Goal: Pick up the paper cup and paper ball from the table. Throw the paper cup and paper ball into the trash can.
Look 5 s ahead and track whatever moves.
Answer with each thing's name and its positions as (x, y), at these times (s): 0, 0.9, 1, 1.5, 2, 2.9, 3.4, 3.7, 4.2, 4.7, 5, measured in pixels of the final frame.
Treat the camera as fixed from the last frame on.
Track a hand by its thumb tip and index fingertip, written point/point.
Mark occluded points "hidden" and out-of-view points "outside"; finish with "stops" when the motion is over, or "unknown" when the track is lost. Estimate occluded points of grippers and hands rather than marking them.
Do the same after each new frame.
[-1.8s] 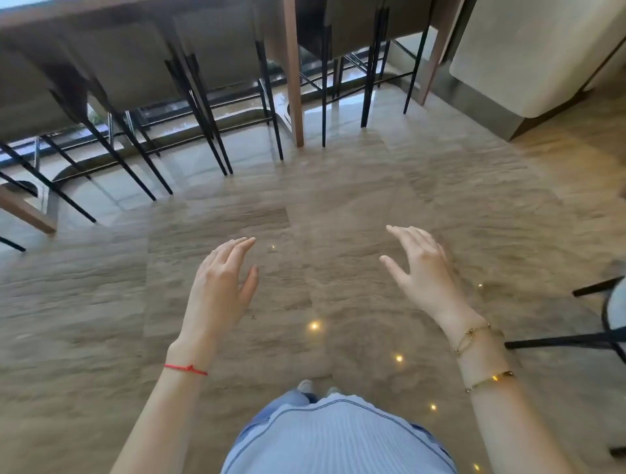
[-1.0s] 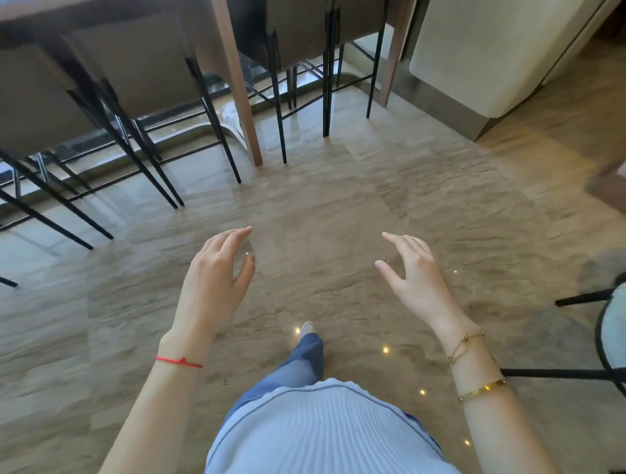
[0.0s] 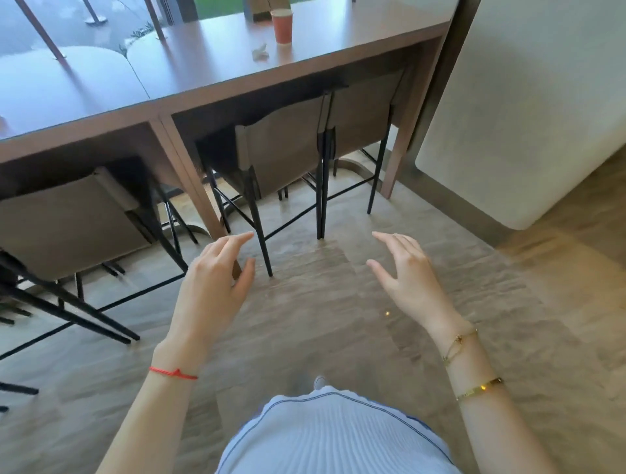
red paper cup: (283, 26) (283, 26) (283, 26) (283, 26) (283, 24) (250, 76) (258, 189) (272, 276) outside hidden hidden
crumpled white paper ball: (260, 53) (260, 53) (260, 53) (260, 53) (264, 56) (250, 126) (300, 253) (350, 341) outside outside hidden
left hand: (251, 262)/(250, 236) (258, 51)/(254, 40) (257, 47)/(253, 36) (267, 42)/(259, 32) (265, 48)/(266, 48) (259, 121)/(252, 113) (312, 247)/(300, 239) (361, 330)/(348, 328) outside outside unknown
right hand: (370, 261)/(376, 234) (316, 47)/(316, 35) (311, 38)/(312, 26) (292, 23)/(298, 3) (282, 29)/(284, 11) (262, 83)/(244, 61) (282, 195)/(248, 176) (301, 273)/(260, 266) outside unknown

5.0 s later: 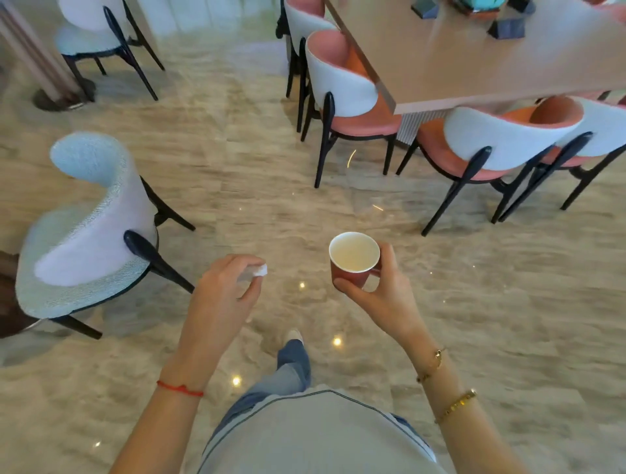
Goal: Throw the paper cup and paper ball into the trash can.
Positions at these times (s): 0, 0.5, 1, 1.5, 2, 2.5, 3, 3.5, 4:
red paper cup: (353, 259) (314, 120) (307, 32) (276, 1) outside outside outside outside outside
crumpled white paper ball: (258, 270) (245, 128) (254, 43) (230, 4) outside outside outside outside outside
left hand: (260, 281)/(263, 266) (246, 133)/(249, 124) (255, 46)/(257, 39) (231, 7)/(231, 2) outside outside outside outside outside
right hand: (337, 282)/(363, 248) (302, 133)/(321, 110) (298, 43)/(310, 24) (270, 7)/outside outside outside outside outside outside

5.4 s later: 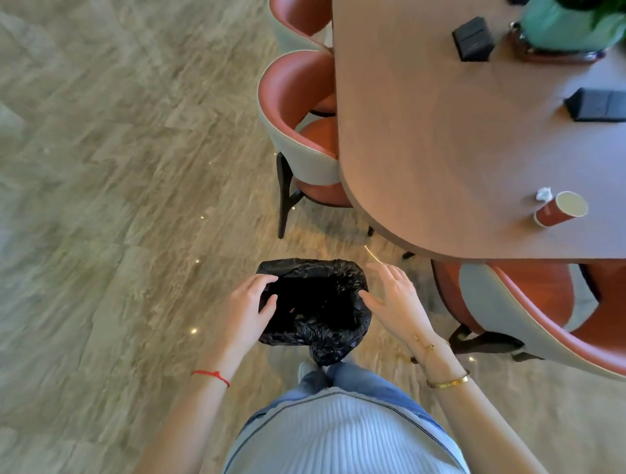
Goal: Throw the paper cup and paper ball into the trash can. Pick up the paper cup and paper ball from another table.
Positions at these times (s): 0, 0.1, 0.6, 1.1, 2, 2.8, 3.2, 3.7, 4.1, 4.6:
left hand: (274, 296)/(276, 281) (281, 298)/(284, 282) (397, 324)/(406, 308) outside outside outside outside outside outside outside
right hand: (363, 289)/(369, 264) (376, 297)/(384, 270) (497, 395)/(517, 370) outside outside outside outside outside outside outside

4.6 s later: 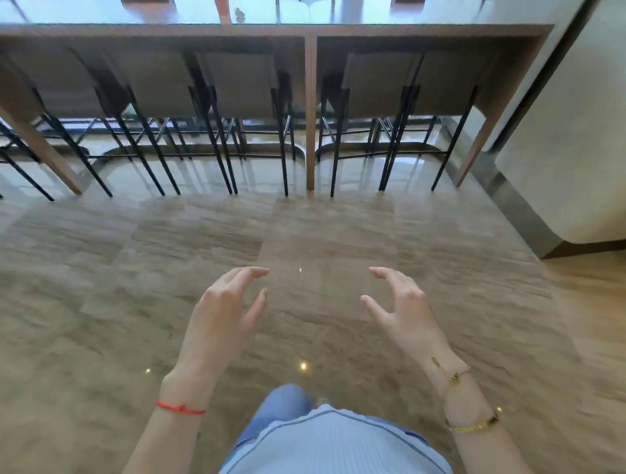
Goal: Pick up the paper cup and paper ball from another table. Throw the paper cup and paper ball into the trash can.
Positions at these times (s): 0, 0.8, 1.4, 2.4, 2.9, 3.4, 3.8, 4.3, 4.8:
red paper cup: (223, 8) (223, 8) (223, 8) (223, 8) (223, 8) (219, 2) (200, 13) (186, 42) (172, 74)
crumpled white paper ball: (240, 15) (240, 15) (240, 15) (240, 15) (240, 15) (239, 8) (227, 11) (207, 32) (182, 59)
left hand: (262, 295)/(265, 275) (256, 111)/(257, 104) (247, 61)/(248, 55) outside outside outside (209, 5)/outside (200, 30)/(179, 20) (186, 56)/(164, 51)
right hand: (364, 298)/(369, 272) (308, 120)/(312, 108) (290, 68)/(292, 61) outside (237, 7)/(239, 2) (236, 4)/(236, 5) (224, 6)/(223, 7) (206, 26)/(203, 27) (183, 56)/(178, 57)

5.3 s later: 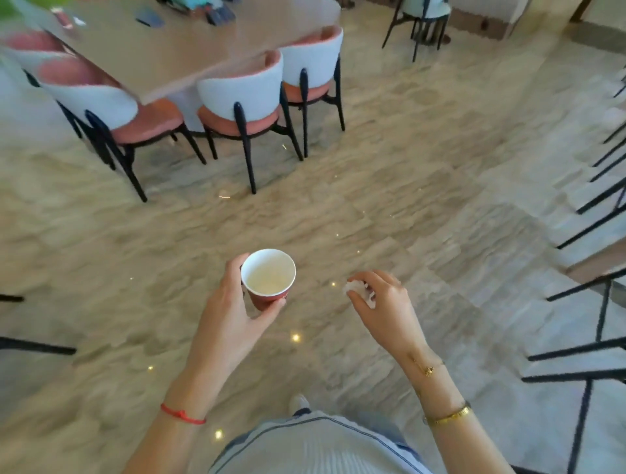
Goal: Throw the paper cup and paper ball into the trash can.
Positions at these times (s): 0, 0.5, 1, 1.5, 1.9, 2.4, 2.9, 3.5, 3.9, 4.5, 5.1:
red paper cup: (268, 279) (129, 240) (42, 168) outside outside outside outside outside outside outside outside
crumpled white paper ball: (358, 290) (219, 218) (120, 134) (30, 104) outside outside outside outside outside outside outside
left hand: (285, 304)/(255, 259) (144, 241)/(100, 217) (56, 155)/(6, 140) outside outside outside outside outside outside outside outside
right hand: (351, 292)/(349, 282) (214, 221)/(211, 218) (116, 138)/(113, 136) (24, 106)/(22, 106) outside outside outside outside outside outside outside

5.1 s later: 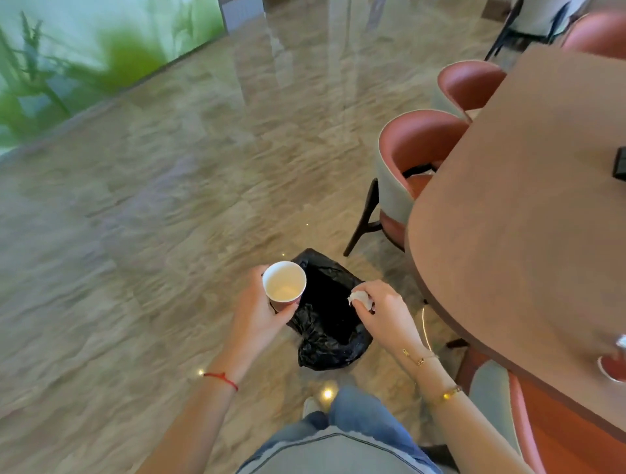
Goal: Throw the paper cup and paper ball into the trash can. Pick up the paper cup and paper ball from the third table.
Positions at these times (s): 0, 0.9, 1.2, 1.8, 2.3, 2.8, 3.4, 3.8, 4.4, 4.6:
red paper cup: (284, 285) (308, 279) (319, 295) (319, 295) hidden hidden hidden hidden hidden hidden
crumpled white paper ball: (361, 299) (333, 276) hidden hidden hidden hidden hidden hidden hidden hidden
red paper cup: (613, 366) (613, 366) (613, 366) (613, 366) (613, 366) (613, 366) (613, 366) outside outside outside
crumpled white paper ball: (621, 342) (621, 342) (621, 342) (621, 342) (621, 342) (621, 342) (621, 342) outside (586, 359) (583, 352)
left hand: (302, 303)/(276, 272) (309, 268)/(291, 241) (297, 259)/(294, 244) (333, 278)/(340, 266) (451, 336)/(460, 322) (577, 350)/(591, 339) outside outside (593, 348)/(597, 349) (584, 342)/(587, 343)
right hand: (357, 299)/(353, 293) (341, 267)/(346, 260) (353, 267)/(357, 258) (408, 325)/(419, 311) (535, 429)/(555, 413) outside outside outside outside outside

